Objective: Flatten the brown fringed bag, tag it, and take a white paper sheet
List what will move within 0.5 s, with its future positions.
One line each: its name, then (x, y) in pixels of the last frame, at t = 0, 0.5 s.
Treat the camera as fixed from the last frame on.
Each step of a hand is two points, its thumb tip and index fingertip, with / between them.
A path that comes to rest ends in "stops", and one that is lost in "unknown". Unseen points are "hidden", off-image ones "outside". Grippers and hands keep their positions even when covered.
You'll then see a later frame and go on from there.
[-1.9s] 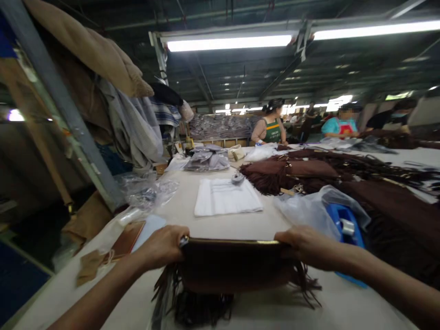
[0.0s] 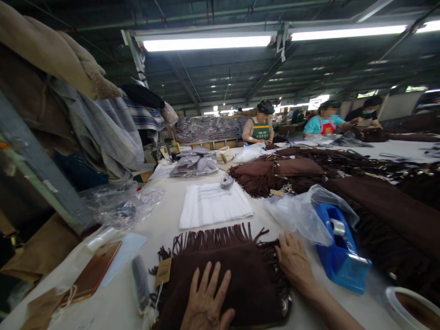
left hand: (226, 303)/(231, 274) (221, 301)/(222, 268)
right hand: (273, 246)/(270, 238) (258, 270)/(254, 254)

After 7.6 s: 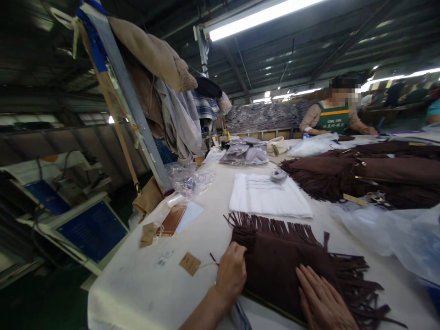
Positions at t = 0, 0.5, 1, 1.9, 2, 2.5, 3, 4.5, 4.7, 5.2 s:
brown fringed bag: (289, 270) (286, 269) (283, 272) (282, 270) (282, 271) (276, 267) (280, 269) (287, 268) (275, 266) (276, 276)
left hand: (238, 256)/(248, 255) (234, 256)/(244, 250) (206, 257)/(209, 258) (244, 274)/(251, 278) (245, 249)/(247, 242) (287, 299)/(296, 268) outside/(325, 312) (302, 307)/(316, 300) (307, 316)/(318, 308) outside/(339, 329)
right hand: (305, 297)/(296, 272) (307, 298)/(295, 273) (306, 298)/(295, 274) (304, 295)/(297, 271) (304, 293)/(296, 270) (318, 303)/(300, 273) outside (351, 270)/(333, 246) (325, 260)/(320, 243) (295, 269)/(292, 250)

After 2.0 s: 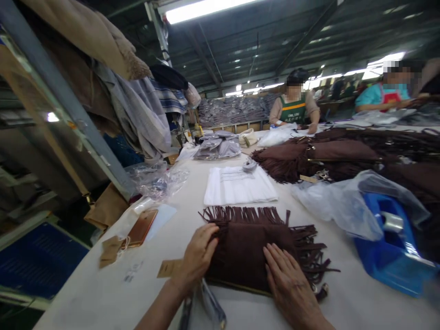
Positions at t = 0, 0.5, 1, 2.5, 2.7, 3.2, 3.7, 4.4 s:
brown fringed bag: (249, 254) (244, 251) (248, 252) (253, 250) (244, 251) (244, 260) (245, 263) (248, 239)
left hand: (215, 242)/(218, 234) (256, 277)/(260, 248) (278, 297)/(284, 279) (266, 281)/(277, 271) (270, 286)/(279, 277) (287, 298)/(294, 289) (204, 236)/(202, 234) (215, 223)/(212, 236)
right hand: (268, 268)/(261, 249) (278, 273)/(264, 251) (323, 320)/(307, 299) (300, 239)/(288, 222) (282, 235)/(279, 221) (260, 249)/(259, 232) (283, 243)/(276, 230) (274, 220)/(268, 226)

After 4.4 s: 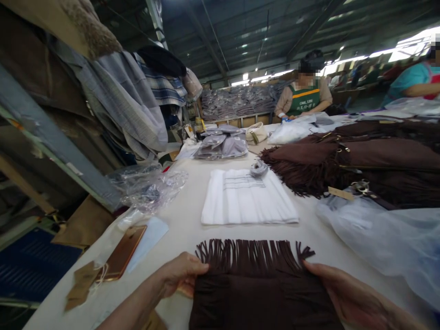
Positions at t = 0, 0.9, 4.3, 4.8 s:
brown fringed bag: (261, 298) (263, 286) (260, 262) (260, 262)
left hand: (213, 266)/(209, 278) (250, 270)/(262, 267) (247, 257)/(250, 237) (236, 204)/(239, 205)
right hand: (301, 267)/(292, 277) (280, 274)/(266, 278) (262, 213)/(257, 207) (260, 198)/(259, 203)

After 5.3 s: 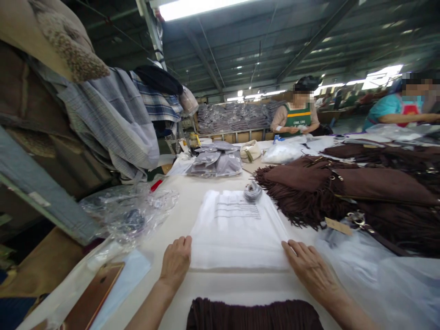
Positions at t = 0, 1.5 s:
left hand: (184, 247)/(192, 248) (194, 257)/(192, 256)
right hand: (300, 254)/(284, 244) (303, 267)/(303, 258)

